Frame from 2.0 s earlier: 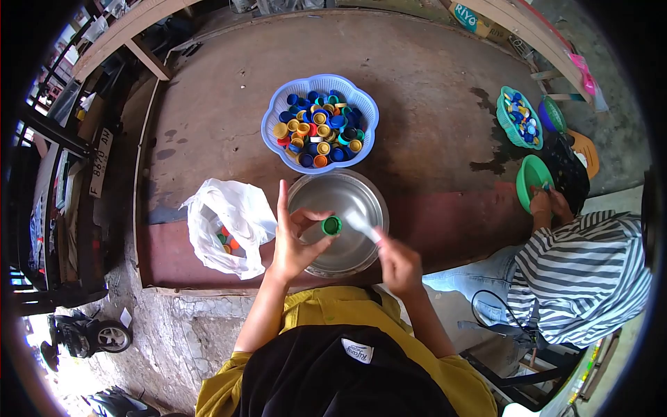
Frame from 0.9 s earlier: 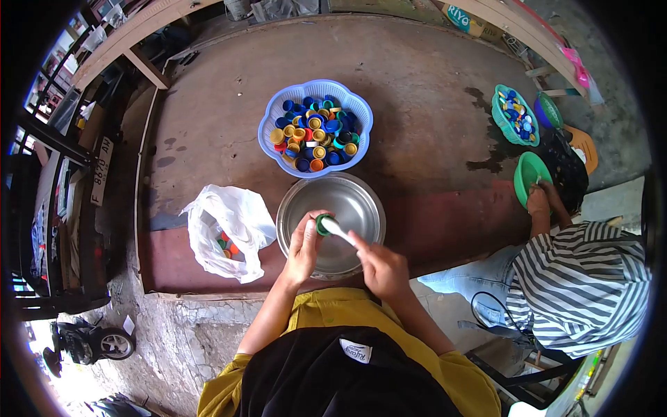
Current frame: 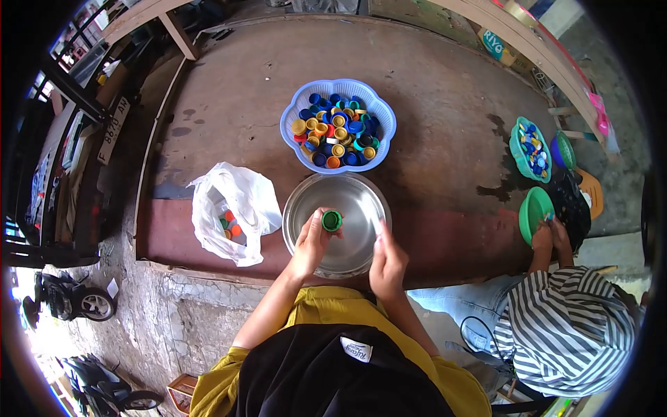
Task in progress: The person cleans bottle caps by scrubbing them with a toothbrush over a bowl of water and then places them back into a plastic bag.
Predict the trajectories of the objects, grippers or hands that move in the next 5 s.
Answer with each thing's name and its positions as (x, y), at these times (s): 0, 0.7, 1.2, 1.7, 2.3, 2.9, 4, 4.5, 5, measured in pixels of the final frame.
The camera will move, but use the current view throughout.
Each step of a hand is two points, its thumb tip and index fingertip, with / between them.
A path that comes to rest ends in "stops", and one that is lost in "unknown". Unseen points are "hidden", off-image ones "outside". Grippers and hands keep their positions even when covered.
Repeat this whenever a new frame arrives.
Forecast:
green bottle cap: (331, 220) (330, 220) (336, 216) (335, 225) (338, 132) hidden hidden hidden hidden
pink and white toothbrush: (378, 227) (381, 213) (370, 231) (405, 222) (386, 237) (354, 254) (270, 198) (279, 184) (280, 175)
white plastic bag: (235, 213) (235, 213) (235, 213) (235, 213) (235, 213) (228, 214) (217, 212) (218, 214) (225, 211)
left hand: (315, 212)/(340, 217) (312, 212)/(336, 213) (318, 208)/(342, 211) (313, 202)/(354, 224) (330, 144)/(326, 131) (218, 234)/(205, 224) (197, 227)/(205, 217) (199, 229)/(205, 222) (206, 237)/(213, 225)
right hand: (376, 242)/(380, 218) (376, 239)/(380, 212) (373, 249)/(371, 225) (406, 246)/(412, 222) (390, 262)/(392, 241) (336, 274)/(352, 260) (249, 225)/(256, 210) (256, 210)/(261, 200) (260, 206)/(262, 191)

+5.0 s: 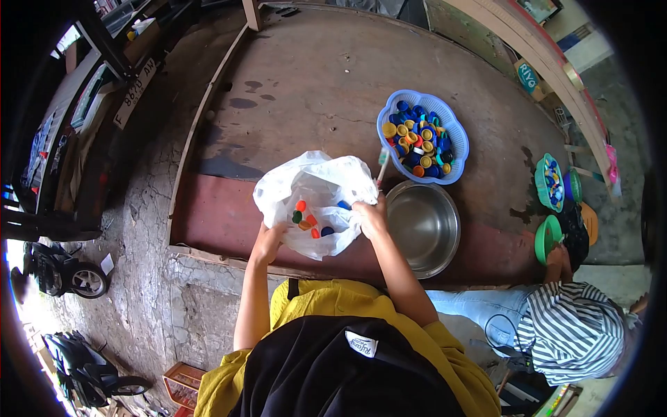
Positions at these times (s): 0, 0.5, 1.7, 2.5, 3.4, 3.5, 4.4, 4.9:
pink and white toothbrush: (380, 175) (365, 164) (388, 198) (384, 216) (453, 262) (455, 263) (461, 270) (466, 273)
white plastic bag: (316, 202) (312, 199) (324, 207) (327, 205) (326, 189) (321, 188) (325, 204) (325, 204)
blue bottle cap: (344, 205) (353, 195) (329, 202) (332, 201) (337, 201) (337, 201) (332, 226) (419, 260)
left hand: (285, 228)/(287, 214) (290, 230)/(289, 211) (346, 268)/(343, 242) (326, 239)/(328, 220) (324, 220)/(323, 208) (322, 219)/(321, 208) (335, 236)/(333, 219) (418, 269)/(427, 244)
right hand: (353, 203)/(356, 187) (367, 195)/(366, 181) (363, 224)/(382, 203) (373, 228)/(386, 211) (435, 274)/(456, 256) (438, 277)/(458, 258) (445, 280)/(463, 265) (458, 280)/(466, 272)

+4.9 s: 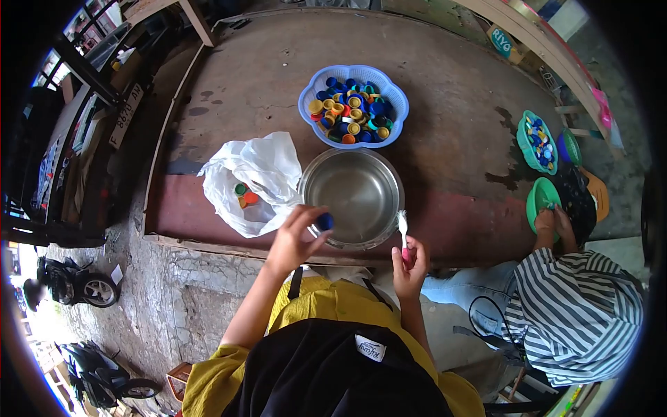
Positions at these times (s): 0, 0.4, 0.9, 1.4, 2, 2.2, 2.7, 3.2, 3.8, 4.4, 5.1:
pink and white toothbrush: (404, 241) (441, 252) (431, 231) (433, 223) (430, 220) (430, 220) (424, 217) (419, 214) (398, 202) (384, 204) (389, 213)
blue bottle cap: (324, 222) (353, 204) (352, 204) (361, 197) (355, 194) (361, 192) (367, 193) (360, 193) stops
left hand: (327, 233)/(324, 202) (352, 213)/(355, 181) (354, 214)/(359, 188) (365, 206)/(365, 188) (355, 205)/(360, 188) (363, 202)/(367, 182) (370, 206)/(372, 181) (364, 205)/(363, 166) (365, 207)/(341, 150) stops
right hand: (394, 250)/(403, 239) (424, 261)/(421, 257) (418, 242)/(412, 233) (429, 227)/(409, 221) (429, 222)/(406, 222) (427, 222)/(405, 221) (426, 222)/(400, 214) (412, 225)/(408, 207) (401, 219)/(401, 198) (396, 225)/(392, 199) (400, 231)/(394, 210)

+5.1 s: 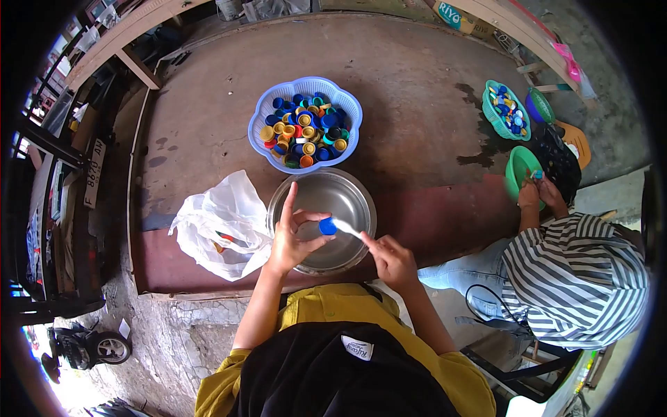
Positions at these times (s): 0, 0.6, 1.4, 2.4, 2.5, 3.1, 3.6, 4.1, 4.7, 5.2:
pink and white toothbrush: (359, 236) (358, 227) (360, 222) (354, 225) (354, 226) (338, 237) (351, 232) (351, 233) (346, 230) (338, 240)
left hand: (331, 238)/(291, 183) (333, 239)/(293, 185) (331, 237)/(288, 184) (323, 239)/(313, 204) (319, 235)/(318, 214) (318, 229)/(317, 226) (319, 224)/(317, 219) (321, 221)/(318, 215) (316, 222)/(314, 211) (316, 223)/(317, 215)
right hand: (374, 250)/(362, 233) (368, 245)/(361, 224) (375, 239)/(365, 220) (368, 241)/(360, 221) (367, 244)/(361, 223) (353, 253)/(343, 234) (358, 248)/(354, 228) (356, 246)/(352, 228) (355, 248)/(350, 230) (353, 257)/(343, 238)

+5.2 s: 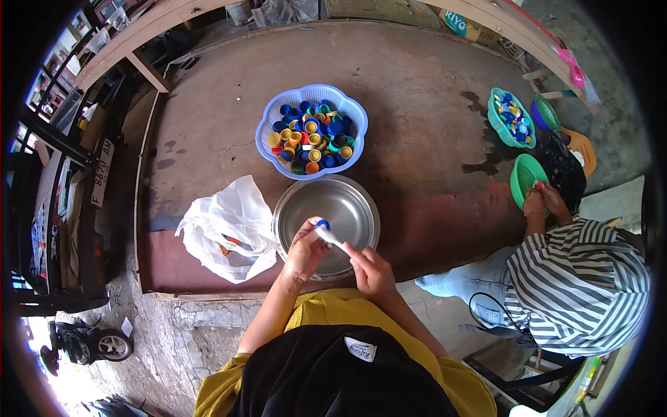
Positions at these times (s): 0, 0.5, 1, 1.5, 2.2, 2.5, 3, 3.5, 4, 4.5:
pink and white toothbrush: (341, 245) (342, 248) (340, 251) (341, 235) (363, 224) (348, 244) (345, 244) (358, 236) (341, 242) (345, 234)
blue bottle cap: (322, 226) (320, 227) (319, 230) (313, 228) (337, 235) (322, 237) (312, 253) (322, 244) (324, 237) (326, 226)
left hand: (320, 227)/(321, 220) (316, 227)/(321, 223) (318, 227)/(317, 227) (312, 222)/(309, 224) (332, 229)/(335, 227) (323, 235)/(325, 231) (301, 249)/(309, 240) (323, 249)/(320, 238) (322, 243)/(321, 232) (324, 230)/(322, 220)
right hand: (355, 262)/(346, 243) (359, 260)/(348, 246) (357, 261)/(344, 247) (346, 254)/(342, 234) (373, 240)/(366, 221) (363, 258)/(354, 243) (356, 262)/(347, 243) (367, 251)/(359, 231) (354, 253)/(345, 239) (354, 247)/(347, 231)

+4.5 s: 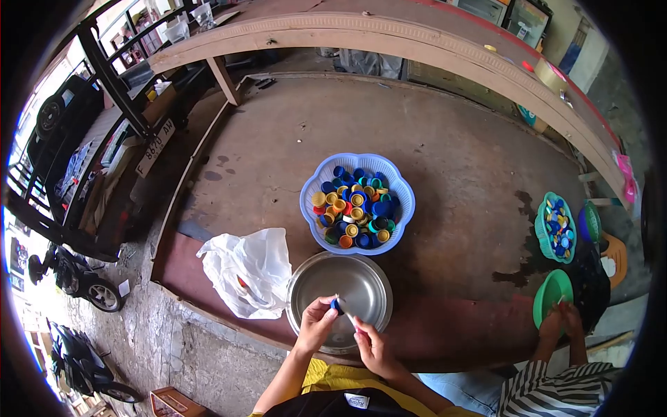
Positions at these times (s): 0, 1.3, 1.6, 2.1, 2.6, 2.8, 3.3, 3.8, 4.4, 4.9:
pink and white toothbrush: (352, 320) (364, 319) (355, 329) (361, 321) (364, 327) (385, 309) (358, 333) (348, 334) (363, 334) (375, 324)
blue bottle cap: (337, 306) (339, 311) (338, 317) (340, 312) (341, 312) (344, 314) (340, 321) (337, 320) (343, 322) (339, 317)
left hand: (334, 310)/(336, 299) (333, 315)/(338, 306) (329, 314)/(339, 305) (330, 313)/(340, 304) (334, 315)/(341, 304) (346, 321)/(341, 301) (343, 332)/(306, 290) (341, 330)/(301, 286) (345, 335)/(308, 285) (342, 327)/(316, 287)
right hand: (356, 334)/(355, 318) (369, 333)/(366, 318) (364, 340)/(358, 327) (366, 334)/(362, 319) (371, 341)/(369, 328) (384, 324)/(385, 308) (369, 345)/(360, 332) (367, 344)/(352, 334) (376, 345)/(370, 332) (379, 339)/(379, 325)

